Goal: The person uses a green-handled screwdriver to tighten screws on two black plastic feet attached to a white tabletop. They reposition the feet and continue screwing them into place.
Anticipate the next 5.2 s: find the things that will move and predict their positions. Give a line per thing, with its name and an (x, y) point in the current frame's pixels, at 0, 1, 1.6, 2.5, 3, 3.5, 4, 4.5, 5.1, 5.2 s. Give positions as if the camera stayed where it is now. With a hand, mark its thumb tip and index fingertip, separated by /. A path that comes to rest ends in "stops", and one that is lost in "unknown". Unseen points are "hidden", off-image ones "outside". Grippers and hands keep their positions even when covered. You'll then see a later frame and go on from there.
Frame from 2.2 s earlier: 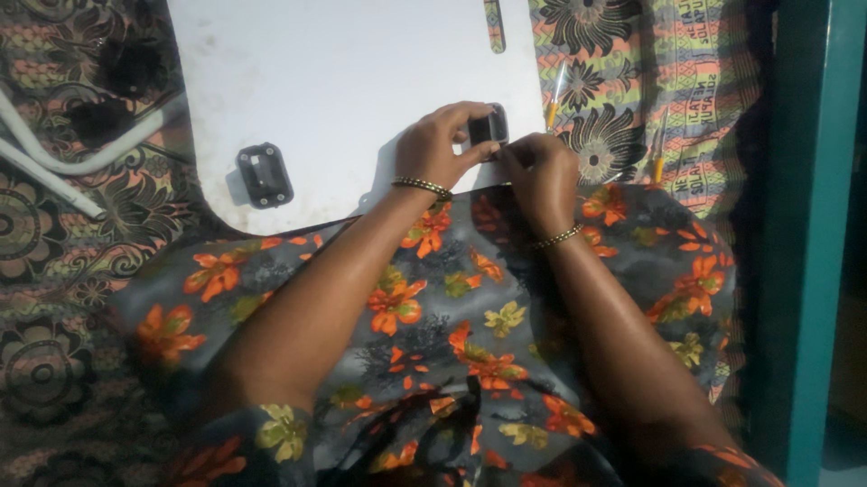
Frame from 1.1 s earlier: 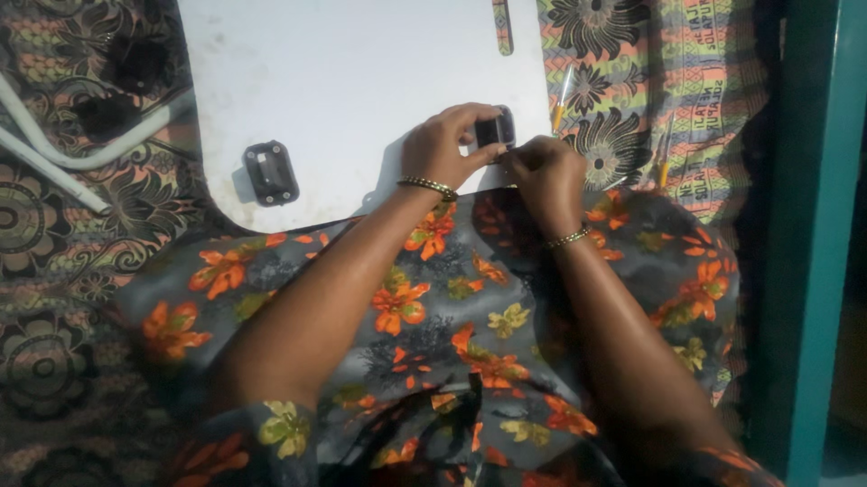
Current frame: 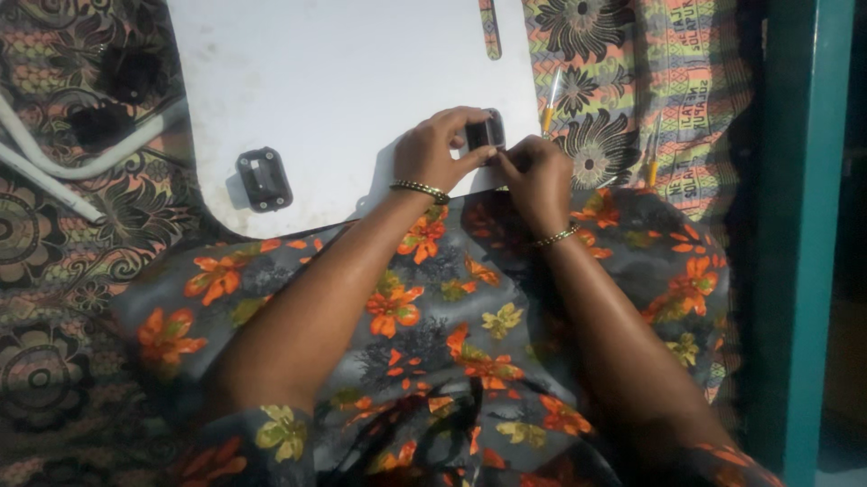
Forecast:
green-handled screwdriver: (546, 127) (546, 127) (546, 127) (546, 127) (546, 127) (546, 127) (546, 127) (546, 127) (548, 145) (550, 147)
right hand: (498, 155)/(512, 159) (502, 156)/(509, 157) (497, 153)/(509, 154) (497, 152)/(511, 156) (498, 154)/(510, 157) (498, 154)/(509, 154) (499, 156)/(507, 151) (552, 152)/(560, 135) (544, 165)/(563, 149) (545, 170)/(567, 152)

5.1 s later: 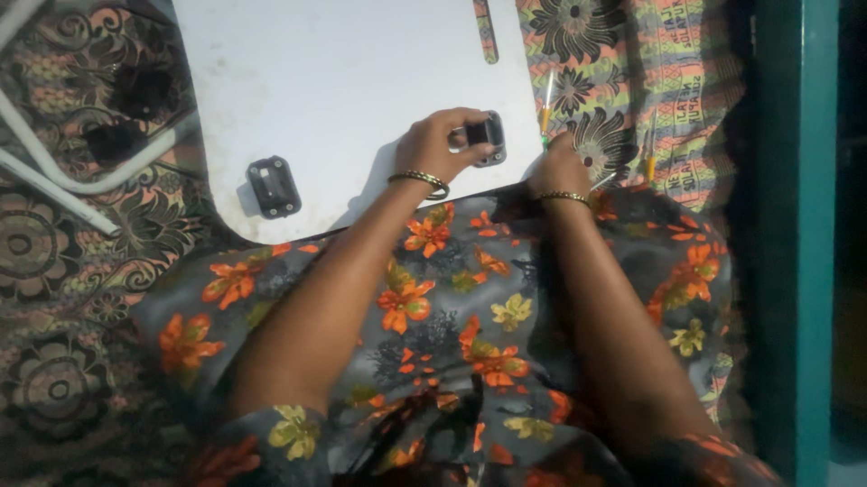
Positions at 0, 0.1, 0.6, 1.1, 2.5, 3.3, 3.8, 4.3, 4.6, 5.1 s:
green-handled screwdriver: (545, 139) (547, 141) (595, 143) (545, 142) (540, 144) (522, 149) (520, 143) (521, 147) (523, 153) (526, 153)
left hand: (488, 152)/(481, 118) (484, 146)/(480, 120) (478, 128)/(480, 112) (483, 132)/(478, 113) (496, 145)/(496, 115) (524, 155)/(523, 138) (524, 153)/(525, 135) (517, 158)/(534, 133) (523, 154)/(526, 144) (499, 166)/(553, 102)
right hand: (543, 162)/(561, 145) (544, 166)/(564, 148) (641, 134)/(655, 128) (589, 135)/(597, 130) (559, 122)/(574, 113) (518, 150)/(530, 112) (516, 147)/(542, 123) (540, 142)/(533, 126) (513, 156)/(537, 134) (541, 159)/(538, 133)

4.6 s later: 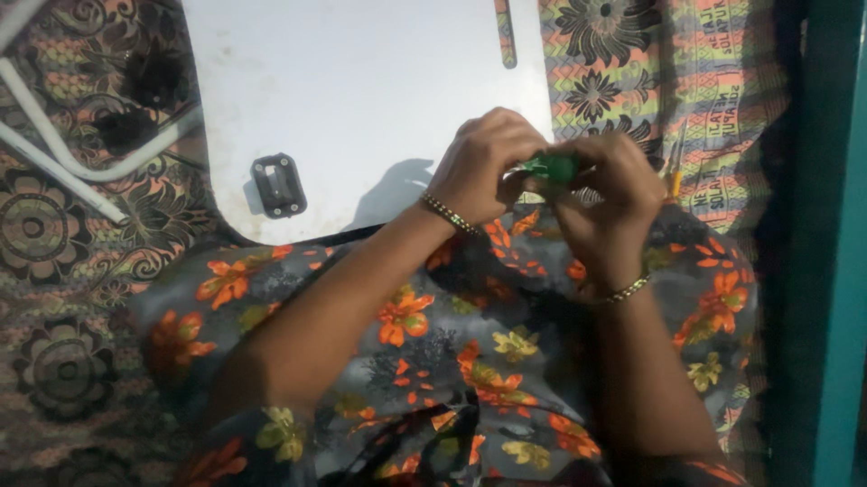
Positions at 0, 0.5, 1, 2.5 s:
green-handled screwdriver: (545, 168) (547, 165) (553, 158) (548, 198)
left hand: (543, 167)/(546, 157) (517, 178)/(576, 115) (588, 180)/(570, 138) (571, 211)/(578, 197)
right hand: (533, 169)/(559, 148) (561, 173)/(560, 146) (538, 161)/(578, 157) (547, 204)/(543, 190)

